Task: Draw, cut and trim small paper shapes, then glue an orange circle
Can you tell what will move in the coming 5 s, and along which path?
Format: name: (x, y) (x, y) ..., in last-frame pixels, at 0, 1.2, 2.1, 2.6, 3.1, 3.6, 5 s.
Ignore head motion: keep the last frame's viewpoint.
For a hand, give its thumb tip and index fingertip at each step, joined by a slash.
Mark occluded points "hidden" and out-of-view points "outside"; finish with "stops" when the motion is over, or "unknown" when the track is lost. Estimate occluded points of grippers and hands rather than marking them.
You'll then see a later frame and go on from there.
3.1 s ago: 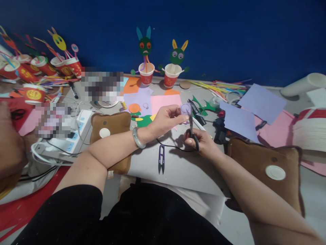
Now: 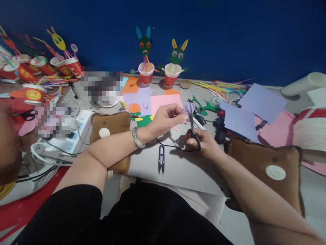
left hand: (194, 114)/(177, 117) (193, 113)/(178, 115) (193, 118)/(178, 119) (194, 121)/(179, 120) (194, 121)/(181, 120) (194, 120)/(180, 119) (194, 118)/(180, 119)

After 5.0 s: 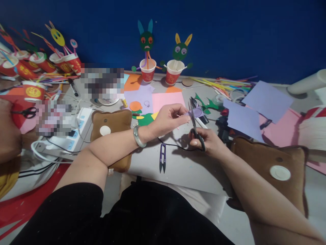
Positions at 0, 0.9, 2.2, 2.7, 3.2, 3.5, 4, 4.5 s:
black-handled scissors: (195, 128) (195, 128) (194, 128) (194, 128) (195, 128) (195, 128) (193, 127) (207, 122)
small purple paper piece: (195, 113) (195, 114) (195, 114) (194, 115) (194, 115) (194, 114) (189, 115) (185, 118)
left hand: (198, 117)/(182, 118) (196, 114)/(182, 117) (198, 116)/(181, 117) (198, 116)/(180, 118) (198, 115)/(180, 118) (197, 115)/(180, 118) (191, 114)/(178, 116) (191, 116)/(181, 118)
right hand: (182, 139)/(192, 141) (183, 140)/(191, 141) (182, 140)/(191, 141) (182, 140)/(190, 141) (183, 139)/(191, 141) (184, 139)/(192, 141) (182, 137)/(195, 139) (197, 131)/(196, 134)

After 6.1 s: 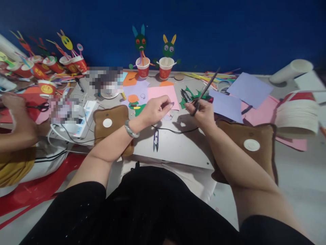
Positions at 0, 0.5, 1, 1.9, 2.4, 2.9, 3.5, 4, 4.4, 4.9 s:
black-handled scissors: (199, 99) (241, 142) (215, 151) (217, 149) (219, 146) (180, 105) (181, 103) (189, 99) (197, 94) (192, 98)
small purple paper piece: (172, 104) hidden hidden hidden hidden hidden hidden (178, 107) (180, 105) (179, 108)
black power cord: (167, 129) (167, 129) (167, 129) (156, 110) (145, 105) stops
left hand: (170, 105)/(165, 109) (140, 133)/(136, 135) (140, 147)/(137, 147) (148, 104)/(145, 105) (158, 135)/(155, 137) (162, 128)/(162, 130) (165, 127)/(161, 129) (179, 110)/(171, 112) (186, 107)/(175, 109) (182, 113)/(175, 113)
right hand: (179, 101)/(187, 108) (226, 150)/(235, 153) (213, 154)/(222, 156) (216, 158)/(223, 158) (215, 154)/(223, 154) (175, 113)/(185, 112) (178, 110)/(184, 108) unknown

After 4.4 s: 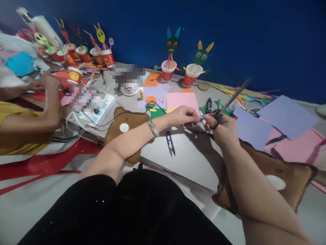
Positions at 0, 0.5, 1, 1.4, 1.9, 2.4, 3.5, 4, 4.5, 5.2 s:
black-handled scissors: (224, 111) (217, 113) (218, 114) (226, 114) (205, 119) (200, 120) stops
small purple paper piece: (200, 118) (199, 121) (199, 121) (202, 119) (197, 108) stops
left hand: (207, 122)/(194, 121) (201, 127)/(193, 125) (201, 120)/(193, 123) (209, 120)/(196, 120) (202, 106)/(190, 110) (199, 107)/(188, 110) (202, 105)/(189, 111) stops
right hand: (195, 114)/(202, 118) (192, 118)/(202, 121) (194, 120)/(201, 121) (198, 116)/(204, 120) (189, 126)/(195, 125) (191, 130)/(193, 132) stops

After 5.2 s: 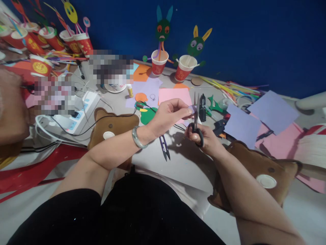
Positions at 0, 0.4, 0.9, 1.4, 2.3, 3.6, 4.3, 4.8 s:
small purple paper piece: (193, 109) (192, 109) (192, 108) (192, 107) (191, 107) (186, 107) (186, 109) hidden
left hand: (202, 106)/(185, 111) (201, 106)/(184, 111) (198, 105)/(183, 110) (195, 104)/(183, 109) (195, 102)/(182, 107) (191, 101)/(180, 105) (186, 109)/(180, 110) (160, 123)/(161, 126)
right hand: (186, 135)/(190, 136) (186, 135)/(189, 136) (185, 135)/(188, 136) (185, 134)/(187, 136) (184, 135)/(188, 137) (183, 135)/(187, 137) (189, 141)/(192, 140) (188, 125)/(197, 125)

